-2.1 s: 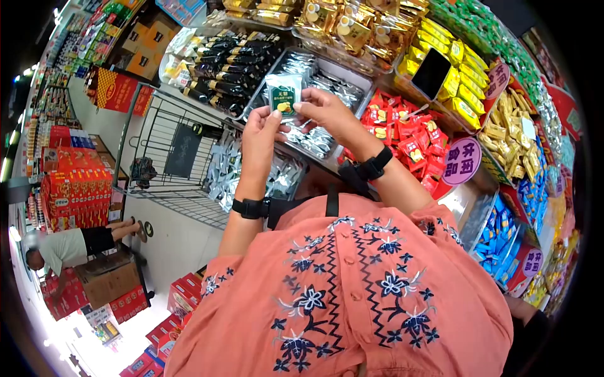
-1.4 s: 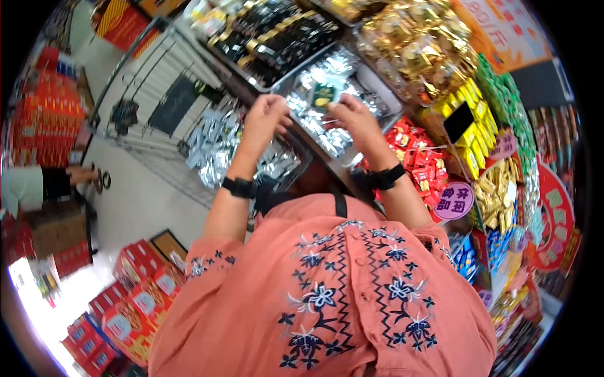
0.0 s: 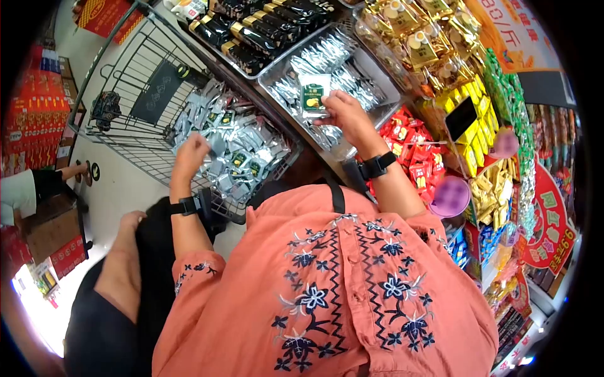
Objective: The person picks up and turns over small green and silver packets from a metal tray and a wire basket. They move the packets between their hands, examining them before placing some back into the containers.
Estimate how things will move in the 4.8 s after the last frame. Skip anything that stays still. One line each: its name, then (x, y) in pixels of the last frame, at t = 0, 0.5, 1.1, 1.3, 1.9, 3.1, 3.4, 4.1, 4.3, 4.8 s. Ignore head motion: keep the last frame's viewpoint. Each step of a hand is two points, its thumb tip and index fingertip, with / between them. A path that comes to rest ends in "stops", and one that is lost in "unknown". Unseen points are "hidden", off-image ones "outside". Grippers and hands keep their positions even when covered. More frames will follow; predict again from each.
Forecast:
green and silver packet: (314, 97) (323, 92) (325, 94) (325, 92) (321, 91) (322, 108) (321, 110) (326, 106) (324, 109) (321, 108)
green and silver packet: (214, 144) (289, 76) (316, 93) (321, 92) (320, 91) (322, 108) (321, 110) (326, 106) (324, 109) (321, 108)
green and silver packet: hidden hidden hidden hidden hidden hidden hidden (222, 141) (237, 116) (294, 94)
left hand: (208, 146)/(205, 146) (279, 94)/(274, 91) (306, 112)/(311, 106) (307, 112)/(311, 102) (318, 94)/(312, 85) (231, 170)/(229, 169) (234, 187)/(234, 182) (214, 136)/(213, 141) (227, 109)/(228, 103) (281, 103)/(287, 99)
right hand: (325, 98)/(323, 101) (335, 95)/(328, 91) (334, 95)/(328, 94) (329, 97)/(327, 97) (330, 96)/(327, 92) (330, 108)/(334, 107) (330, 111)/(334, 109) (331, 109)/(340, 109) (329, 108)/(334, 111) (330, 112)/(338, 108)

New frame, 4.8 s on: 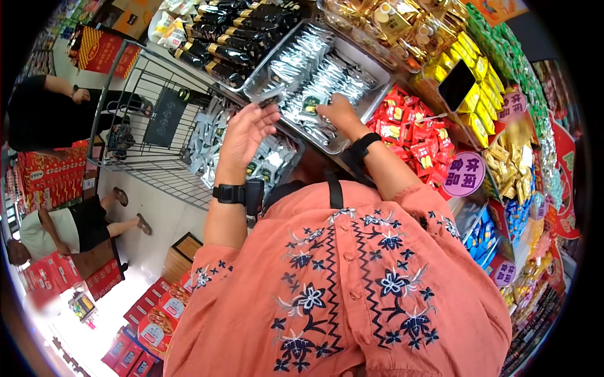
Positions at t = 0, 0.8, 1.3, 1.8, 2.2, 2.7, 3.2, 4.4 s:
green and silver packet: (268, 98) (300, 82) (314, 91) (312, 101) (316, 100) (320, 90) (320, 96) hidden
left hand: (257, 109)/(264, 104) (294, 89)/(293, 94) (310, 92)/(299, 94) (308, 100)/(299, 97) (312, 101)/(305, 104) (323, 92)/(312, 97) (311, 113)/(310, 90) (265, 80)/(270, 74)
right hand: (320, 107)/(329, 102) (313, 84)/(311, 90) (322, 97)/(321, 97) (321, 105)/(323, 105) (323, 99)/(322, 105) (327, 96)/(326, 98) (327, 102)/(330, 88) (288, 96)/(298, 89)

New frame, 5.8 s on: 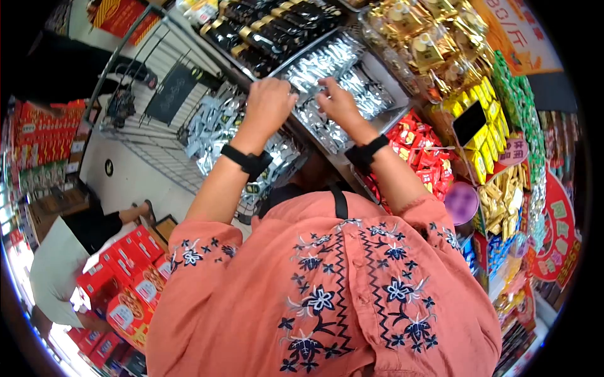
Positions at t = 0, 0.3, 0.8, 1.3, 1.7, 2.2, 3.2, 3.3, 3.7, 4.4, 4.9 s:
green and silver packet: hidden hidden hidden hidden (233, 148) (269, 132) (326, 118) (328, 120) (328, 118) (329, 122) (331, 125)
green and silver packet: hidden hidden hidden hidden hidden hidden hidden hidden (243, 160) (295, 108) (335, 98)
left hand: (296, 97)/(287, 92) (225, 140)/(219, 139) (245, 182)/(247, 176) (245, 179)/(243, 175) (223, 147)/(227, 144) (255, 135)/(258, 129) (251, 182)/(252, 181) (252, 181)/(252, 181) (237, 159)/(234, 160) (284, 110)/(285, 105) (269, 106)/(268, 103)
right hand: (318, 95)/(321, 84) (318, 112)/(313, 115) (288, 146)/(286, 147) (287, 145)/(285, 145) (270, 140)/(269, 141) (277, 133)/(276, 133) (336, 120)/(337, 115) (336, 122)/(338, 117) (340, 121)/(342, 117) (319, 107)/(314, 106) (345, 100)/(343, 102)

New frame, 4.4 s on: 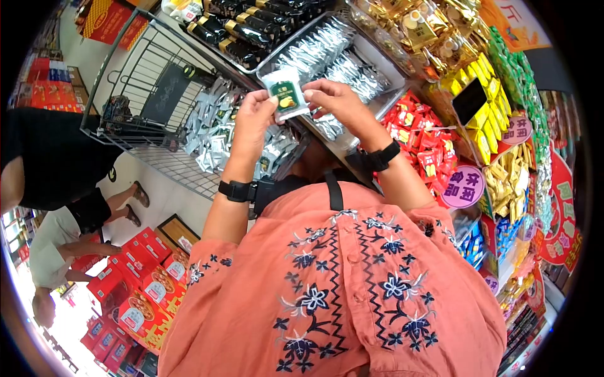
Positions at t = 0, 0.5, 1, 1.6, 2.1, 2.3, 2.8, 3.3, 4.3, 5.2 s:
green and silver packet: (285, 95) (326, 82) (324, 102) (325, 103) (321, 104) (321, 104) hidden hidden hidden hidden
green and silver packet: hidden hidden hidden hidden (226, 161) (226, 160) (225, 136) (301, 103) (333, 95) (332, 95)
left hand: (274, 98)/(274, 93) (258, 96)/(258, 93) (219, 137)/(218, 136) (222, 163)/(218, 162) (229, 172)/(229, 171) (232, 174)/(231, 171) (217, 138)/(211, 138) (282, 122)/(286, 116) (330, 93)/(324, 101) (337, 102)/(320, 107)
right hand: (309, 92)/(304, 92) (336, 84)/(335, 85) (333, 100)/(334, 100) (338, 101)/(343, 98) (341, 94)/(344, 92) (336, 93)/(338, 91) (302, 94)/(298, 96) (314, 88)/(306, 84) (336, 83)/(339, 94) (336, 95)/(340, 101)

